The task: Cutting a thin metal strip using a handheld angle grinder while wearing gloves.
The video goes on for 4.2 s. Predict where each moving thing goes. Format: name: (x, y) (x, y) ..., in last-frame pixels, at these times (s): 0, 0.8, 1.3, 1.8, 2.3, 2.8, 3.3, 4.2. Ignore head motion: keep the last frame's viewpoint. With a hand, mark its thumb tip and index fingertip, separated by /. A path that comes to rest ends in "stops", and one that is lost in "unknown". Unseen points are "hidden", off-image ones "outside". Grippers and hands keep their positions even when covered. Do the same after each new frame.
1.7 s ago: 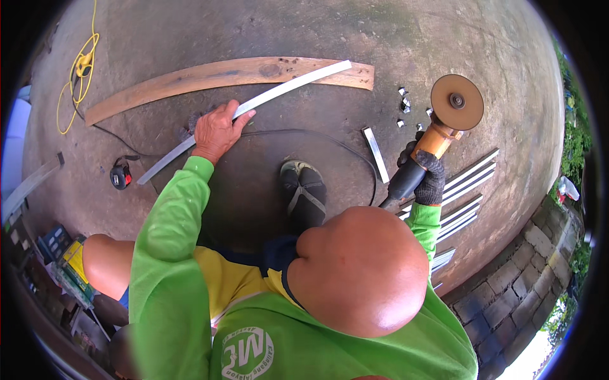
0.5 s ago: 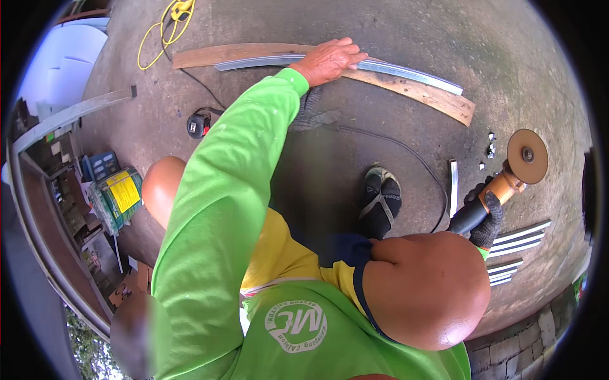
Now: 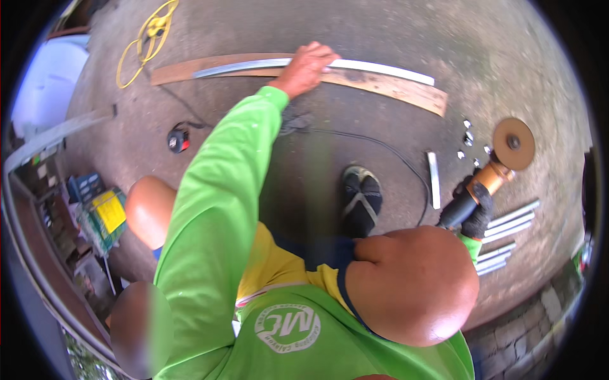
orange angle grinder: (487, 180) (479, 174) (479, 163) (475, 140) (489, 145) (477, 170) (434, 153) (417, 148)
long silver metal strip: (322, 63) (317, 56) (320, 68) (333, 74) (331, 91) (343, 84) (341, 92) (352, 83)
left hand: (324, 67)/(335, 58) (318, 79)/(332, 45) (322, 91)/(333, 57) (368, 85)/(380, 65) (376, 96)/(387, 77) (384, 94)/(390, 72) (372, 98)/(379, 75) (360, 91)/(372, 69)
right hand: (376, 279)/(379, 271) (468, 179)/(466, 170) (468, 167)/(465, 157) (462, 143)/(460, 139) (479, 141)/(474, 138) (461, 170)/(464, 167) (413, 145)/(420, 152) (399, 137)/(413, 148)

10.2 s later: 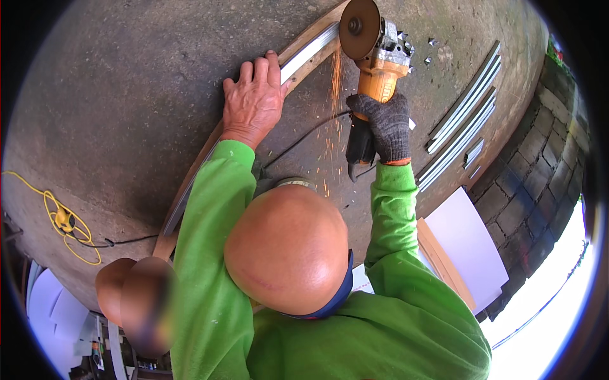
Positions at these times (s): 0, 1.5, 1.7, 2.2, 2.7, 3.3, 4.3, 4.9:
orange angle grinder: (377, 85) (377, 79) (375, 83) (374, 88) (372, 89) (369, 88) (408, 56) (418, 47)
long silver metal strip: (254, 106) hidden (251, 104) (253, 105) (253, 104) (250, 106) (240, 125) (234, 122)
right hand: (350, 99)/(362, 92) (351, 95)/(362, 90) (350, 98)/(362, 94) (348, 102)/(360, 98) (346, 103)/(357, 100) (345, 103)/(356, 101) (395, 64)/(383, 52) (402, 55)/(393, 40)

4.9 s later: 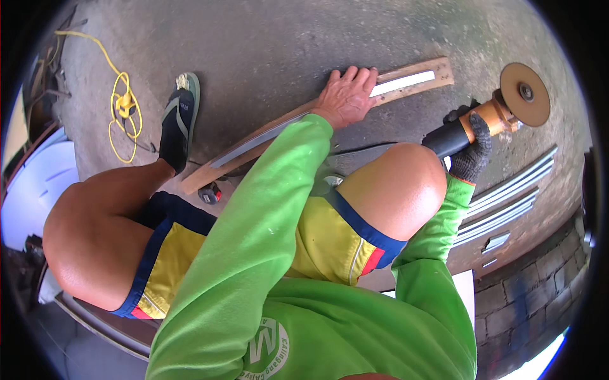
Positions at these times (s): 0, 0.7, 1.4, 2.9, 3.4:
orange angle grinder: (487, 120) (465, 217) (442, 138) (437, 136) (435, 134)
long silver metal strip: (322, 109) (348, 100) stops
right hand: (473, 120)/(471, 106) (435, 220)/(451, 215) (417, 137)/(427, 139) (413, 135)/(425, 136) (411, 133)/(423, 136)

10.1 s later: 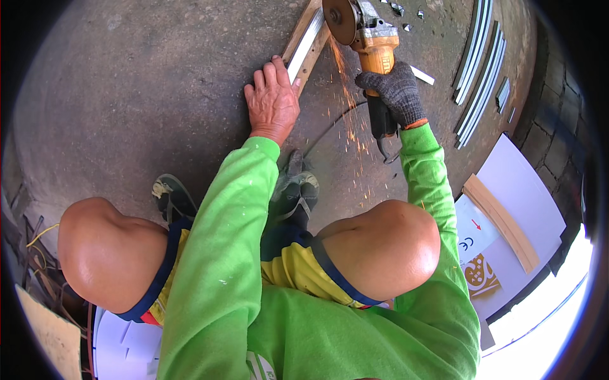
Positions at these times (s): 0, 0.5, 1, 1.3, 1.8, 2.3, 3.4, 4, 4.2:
orange angle grinder: (376, 61) (374, 51) (373, 49) (374, 46) (373, 43) (374, 45) (376, 52) stops
right hand: (356, 78)/(368, 70) (353, 69)/(366, 61) (352, 68)/(365, 60) (353, 66)/(366, 58) (352, 61)/(365, 54) (353, 66)/(366, 60) (354, 69)/(368, 63) (355, 74)/(368, 67) (357, 74)/(370, 68)

